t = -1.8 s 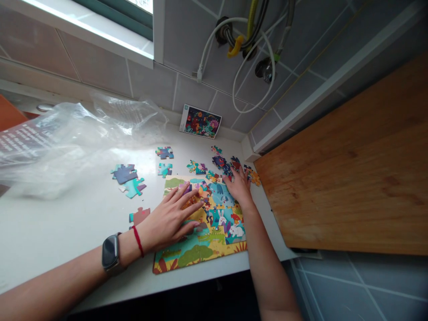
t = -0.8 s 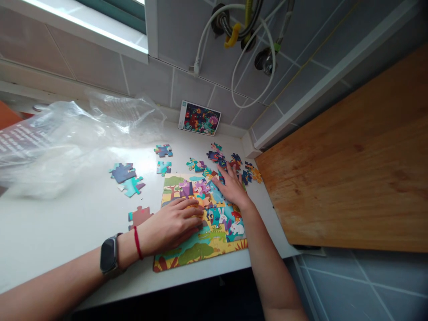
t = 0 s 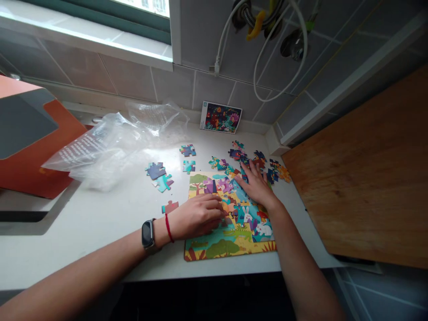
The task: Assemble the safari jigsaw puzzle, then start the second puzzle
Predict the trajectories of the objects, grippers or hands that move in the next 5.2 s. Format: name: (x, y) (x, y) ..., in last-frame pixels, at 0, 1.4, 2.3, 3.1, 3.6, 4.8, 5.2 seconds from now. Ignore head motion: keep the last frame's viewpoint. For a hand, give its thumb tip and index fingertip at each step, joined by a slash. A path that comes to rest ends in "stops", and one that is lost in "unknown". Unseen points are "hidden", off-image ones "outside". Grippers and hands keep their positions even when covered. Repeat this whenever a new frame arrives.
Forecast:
dark blue corner puzzle piece: (156, 171) (175, 168) (206, 198) (207, 185) (198, 176) stops
right hand: (235, 176)/(240, 163) (235, 176)/(241, 163) (218, 201)/(213, 192) (218, 193)/(210, 184) (222, 184)/(215, 183) (223, 188)/(219, 185) (224, 188)/(220, 184)

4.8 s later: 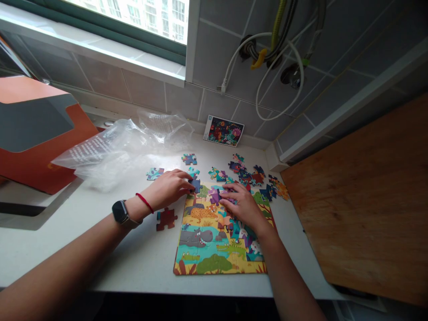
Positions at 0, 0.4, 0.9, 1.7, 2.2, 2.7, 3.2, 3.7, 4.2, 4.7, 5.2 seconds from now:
dark purple edge puzzle piece: (235, 167) (235, 167) (235, 167) (235, 167) (235, 167) (235, 167) (235, 168) (217, 183) (192, 208) (193, 206) (193, 199)
pink and purple puzzle piece: (215, 195) (216, 195) (215, 192) (222, 189) stops
left hand: (191, 190)/(195, 191) (193, 190)/(196, 192) (193, 190)/(199, 181) (175, 174)/(173, 163) (176, 173)/(177, 164) (182, 177)/(195, 175) (184, 179)/(197, 182) (189, 181)/(196, 183) (194, 187)/(197, 183) (193, 187)/(197, 185) (191, 182)/(197, 182)
right hand: (220, 199)/(217, 196) (221, 199)/(218, 195) (218, 206)/(210, 195) (222, 197)/(216, 190) (222, 196)/(220, 181) (232, 175)/(232, 162) (231, 171)/(233, 164) (218, 183)/(220, 171) (192, 209)/(191, 201) (192, 207)/(195, 210) (191, 200)/(192, 194)

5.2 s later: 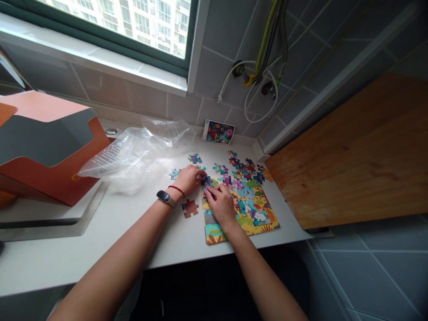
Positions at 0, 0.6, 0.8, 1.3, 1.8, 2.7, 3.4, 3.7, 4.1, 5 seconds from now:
right hand: (207, 191)/(205, 187) (203, 195)/(204, 188) (203, 195)/(204, 187) (206, 196)/(206, 187) (214, 201)/(205, 196) (217, 199)/(208, 195) (214, 200)/(206, 195) (211, 198)/(207, 195) stops

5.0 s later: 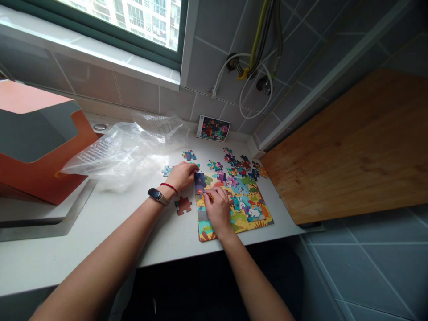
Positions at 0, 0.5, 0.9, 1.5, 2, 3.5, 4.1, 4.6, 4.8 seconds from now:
right hand: (206, 194)/(203, 193) (207, 194)/(202, 193) (206, 193)/(203, 193) (206, 193)/(203, 193) (207, 194)/(203, 193) (208, 194)/(204, 192) (203, 198)/(201, 202) stops

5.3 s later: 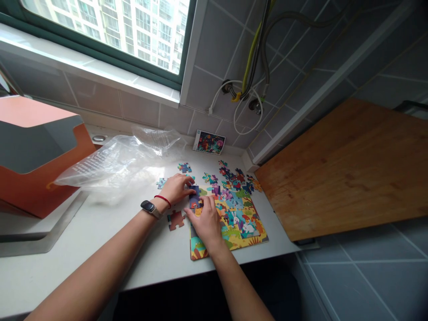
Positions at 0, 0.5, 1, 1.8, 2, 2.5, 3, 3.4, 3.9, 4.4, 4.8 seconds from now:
left hand: (194, 191)/(193, 185) (194, 191)/(194, 186) (192, 188)/(193, 187) (187, 185)/(193, 186) (186, 186)/(193, 186) (183, 186)/(193, 185) (181, 187)/(193, 184) (179, 186)/(192, 185) (182, 183)/(190, 183) (182, 183)/(185, 174) (174, 179)/(180, 175)
right hand: (190, 208)/(197, 199) (192, 202)/(197, 195) (192, 206)/(196, 203) (191, 206)/(195, 203) (191, 206)/(193, 203) (191, 207)/(193, 203) (194, 206)/(192, 204) (199, 205)/(198, 207) (182, 223)/(181, 226) (181, 220)/(181, 225) (182, 219)/(181, 224)

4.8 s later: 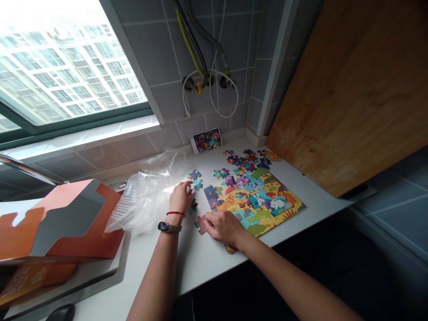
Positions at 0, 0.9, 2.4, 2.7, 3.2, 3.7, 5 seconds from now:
red and navy patterned puzzle piece: (239, 161) (239, 161) (222, 168) (212, 212) stops
left hand: (188, 190)/(192, 183) (182, 204)/(181, 185) (204, 185)/(206, 185) (205, 186)/(207, 186) stops
right hand: (206, 222)/(208, 226) (206, 221)/(208, 226) (220, 173)/(222, 164) (212, 215)/(217, 202) (213, 219)/(220, 205) (215, 217)/(221, 205) (215, 219)/(216, 208)

